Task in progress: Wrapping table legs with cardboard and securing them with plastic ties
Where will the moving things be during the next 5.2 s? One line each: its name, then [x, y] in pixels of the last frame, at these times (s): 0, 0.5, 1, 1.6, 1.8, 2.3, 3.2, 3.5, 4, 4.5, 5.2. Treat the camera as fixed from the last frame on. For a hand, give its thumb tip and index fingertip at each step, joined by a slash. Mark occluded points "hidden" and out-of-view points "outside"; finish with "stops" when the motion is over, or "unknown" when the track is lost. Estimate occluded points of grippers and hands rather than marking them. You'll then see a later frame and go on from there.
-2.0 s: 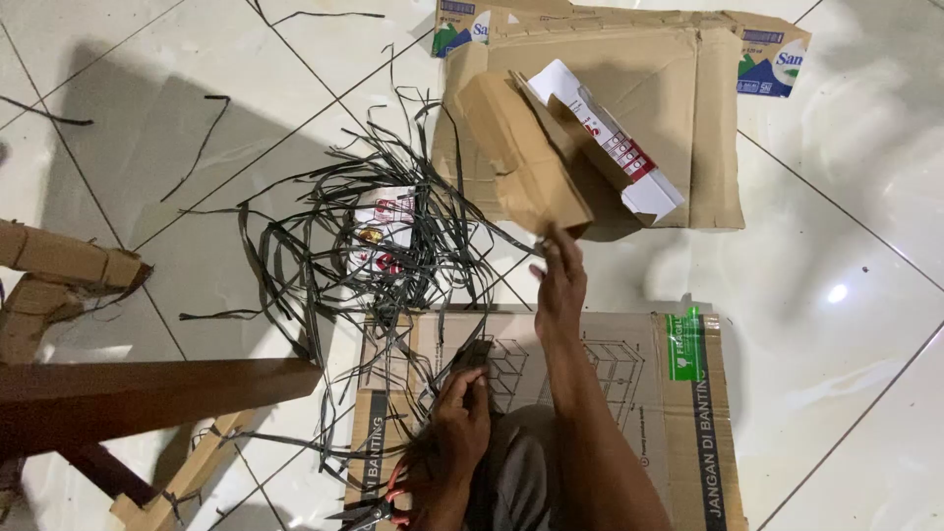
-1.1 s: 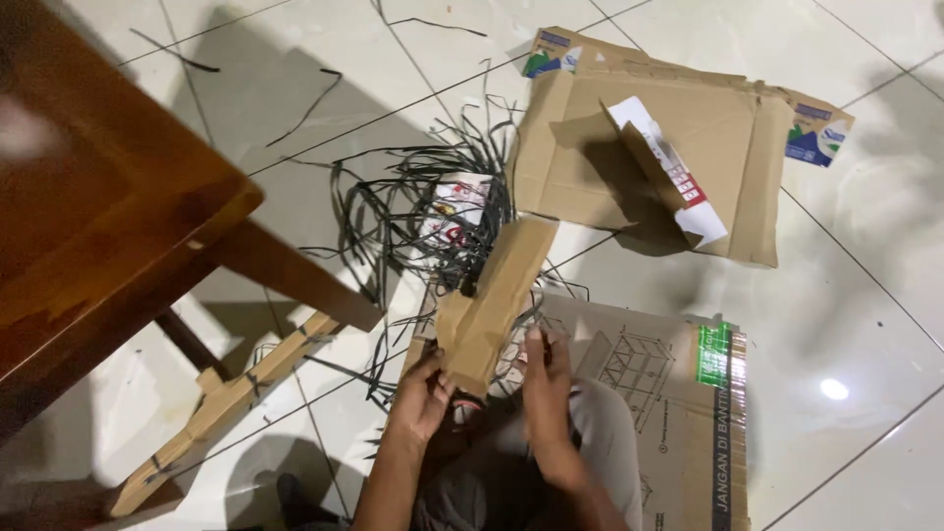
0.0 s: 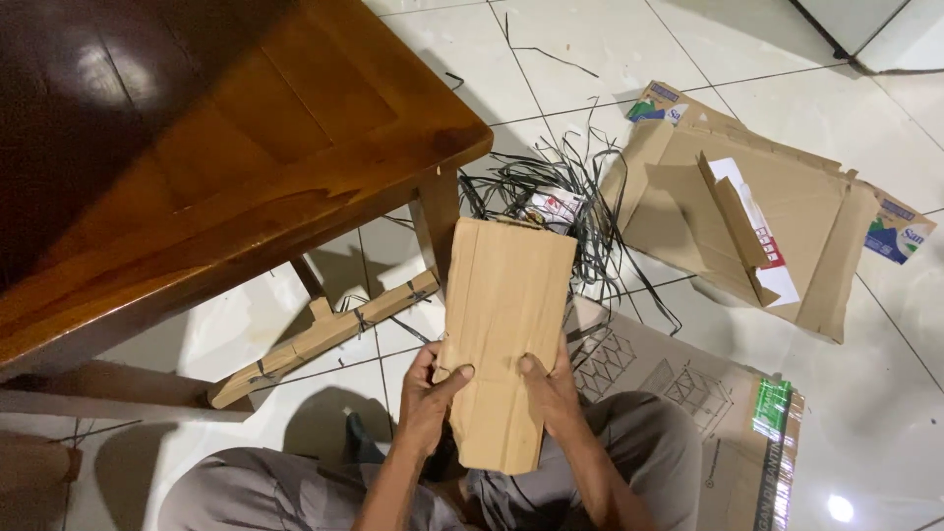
creased brown cardboard piece: [504, 339] [477, 307] [457, 368] [423, 364] [436, 370] [431, 377] [449, 331] [446, 261] [427, 236] [442, 238] [443, 233]
left hand: [469, 369]/[456, 350] [439, 352]/[424, 365] [411, 389]/[406, 338] [335, 399]/[393, 355] [363, 383]/[393, 364] [354, 377]/[376, 336] [410, 343]/[368, 313] [410, 276]/[381, 269] [408, 255]/[389, 253] [410, 231]/[410, 238] [462, 252]/[458, 245]
right hand: [522, 358]/[536, 320] [507, 338]/[556, 294] [488, 396]/[503, 341] [468, 422]/[466, 393] [466, 403]/[465, 388] [401, 478]/[393, 415] [509, 294]/[516, 266] [498, 227]/[527, 192] [407, 255]/[449, 184] [411, 243]/[433, 200] [424, 251]/[437, 208]

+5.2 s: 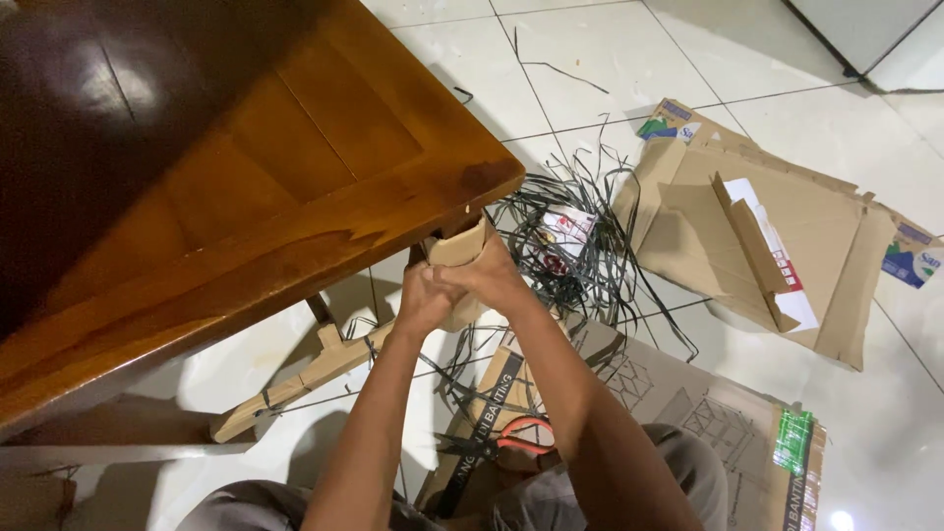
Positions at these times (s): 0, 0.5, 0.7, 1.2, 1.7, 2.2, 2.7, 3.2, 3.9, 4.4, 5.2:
creased brown cardboard piece: [459, 263] [444, 310] [426, 351] [424, 370] [432, 369] [428, 362] [423, 364] [419, 372] [420, 368] stops
orange-handled scissors: [501, 441] [501, 441] [501, 441] [501, 441] [510, 448] [543, 444] [553, 468] stops
black plastic tie: hidden hidden hidden hidden hidden hidden [558, 354] [540, 356] [545, 354] [469, 338] [466, 331]
left hand: [477, 282]/[474, 274] [466, 326]/[461, 306] [452, 355]/[449, 327] [448, 372]/[431, 331] [458, 371]/[431, 327] [455, 373]/[427, 322] [456, 372]/[426, 333] [449, 377]/[418, 338] [453, 374]/[423, 321] [387, 326]/[427, 308] [370, 326]/[376, 312]
right hand: [440, 283]/[454, 237] [424, 326]/[445, 272] [393, 361]/[424, 300] [468, 434]/[473, 436] [483, 468]/[476, 433] [534, 428]/[551, 395] [549, 382]/[559, 366] [551, 369]/[543, 354] [558, 352]/[543, 348] [466, 280]/[455, 268] [478, 296]/[466, 280]

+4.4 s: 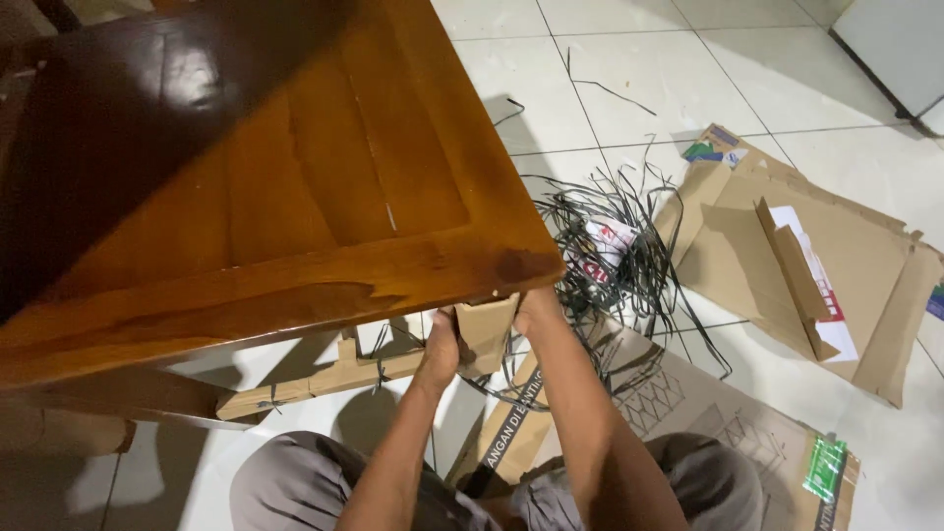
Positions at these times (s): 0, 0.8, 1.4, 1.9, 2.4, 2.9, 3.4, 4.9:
black plastic tie: [515, 327] [513, 320] [512, 345] [504, 342] [475, 352] [460, 353] [462, 363] [480, 393]
left hand: [449, 302]/[479, 294] [421, 307]/[428, 295] [416, 352]/[442, 325] [419, 376]/[451, 349] [440, 369]/[471, 350] [423, 372]/[442, 348] [419, 385]/[451, 381] [468, 379]/[493, 371]
right hand: [517, 272]/[507, 260] [530, 286]/[518, 271] [533, 325]/[522, 344] [516, 348]/[507, 361] [482, 389]/[472, 360] [474, 391]/[465, 351] [476, 387]/[472, 350] [496, 442]/[481, 415]

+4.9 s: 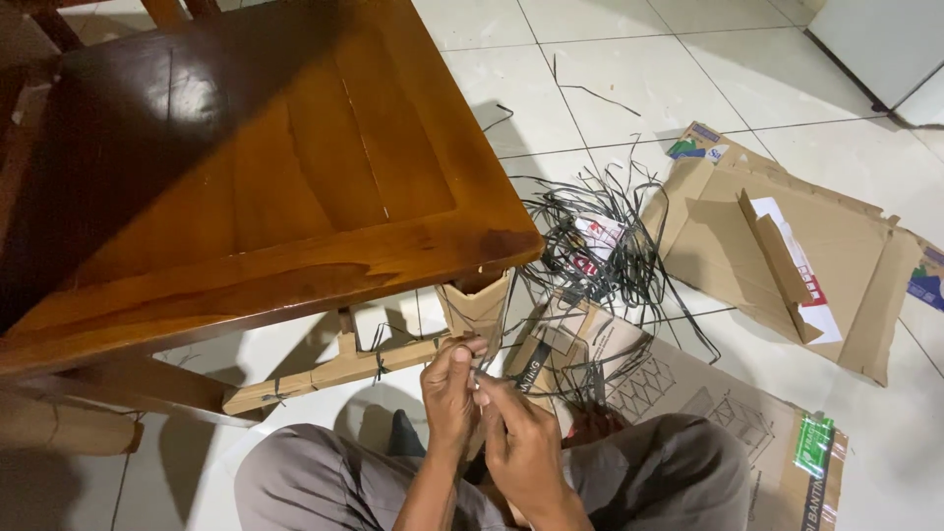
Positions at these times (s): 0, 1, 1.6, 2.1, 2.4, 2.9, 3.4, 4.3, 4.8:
black plastic tie: [474, 361] [484, 363] [484, 344] [470, 340] [464, 335] [465, 332] [464, 327] stops
left hand: [463, 350]/[486, 344] [486, 356]/[499, 355] [492, 352]/[485, 366] [481, 358]/[479, 371] [476, 352]/[470, 366] [471, 349]/[465, 355] [455, 330]/[457, 334] [457, 327]/[449, 337] [460, 342]/[469, 328]
right hand: [490, 402]/[475, 379] [498, 424]/[470, 393] [501, 364]/[485, 331] [463, 334]/[460, 323] [463, 327]/[458, 320] [458, 329]/[461, 318] [470, 329]/[463, 324] [484, 329]/[479, 324] [479, 325]/[482, 332]

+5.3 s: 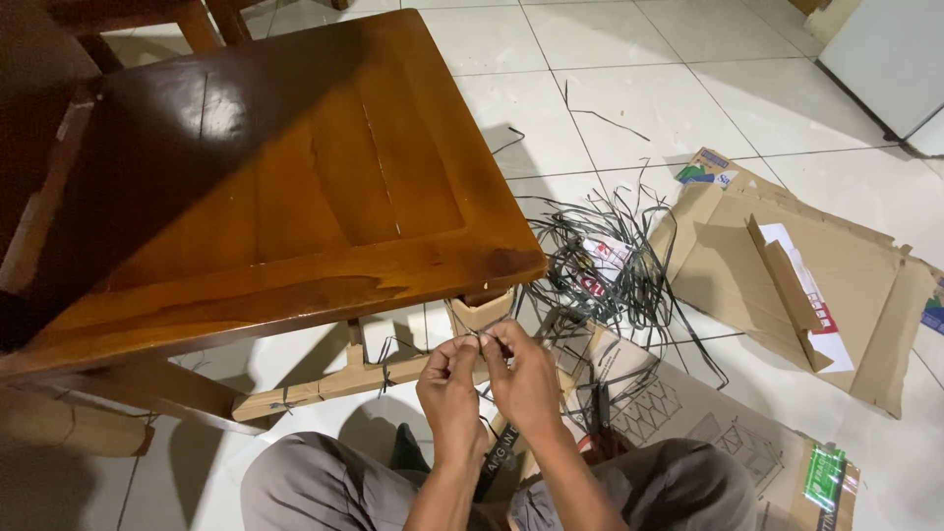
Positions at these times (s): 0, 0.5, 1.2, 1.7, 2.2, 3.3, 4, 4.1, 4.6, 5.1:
left hand: [471, 344]/[474, 342] [475, 338]/[472, 334] [476, 341]/[476, 344] [478, 339]/[480, 341] [480, 342]/[482, 349] [482, 342]/[485, 346] [468, 337]/[478, 352] [463, 330]/[467, 351] [454, 314]/[451, 336] [452, 301]/[447, 322]
right hand: [482, 339]/[485, 344] [486, 338]/[490, 332] [493, 332]/[501, 324] [491, 338]/[499, 333] [488, 338]/[505, 326] [489, 328]/[501, 327] [539, 301]/[527, 324] [535, 295]/[528, 320] [527, 293]/[533, 327] [521, 297]/[523, 342]

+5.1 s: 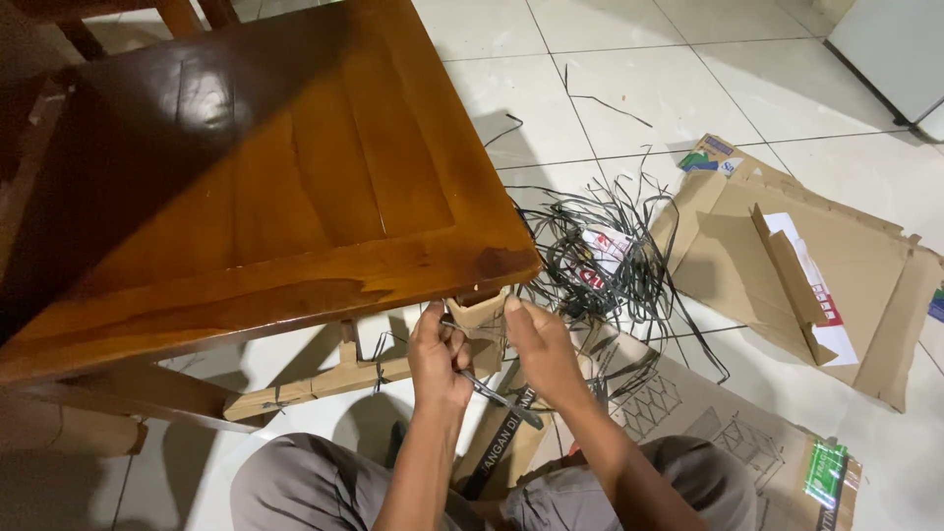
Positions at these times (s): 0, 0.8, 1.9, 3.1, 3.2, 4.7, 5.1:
black plastic tie: [469, 336] [469, 337] [466, 337] [450, 346] [447, 345] stops
left hand: [442, 301]/[438, 323] [434, 305]/[432, 334] [431, 292]/[427, 329] [454, 365]/[459, 373] [454, 363]/[460, 373] [443, 350]/[445, 346] [446, 344]/[440, 335]
right hand: [513, 298]/[515, 345] [498, 364]/[475, 338] [496, 362]/[484, 377] [477, 360]/[451, 333] [471, 357]/[451, 338] [462, 353]/[456, 347] [465, 354]/[461, 345]

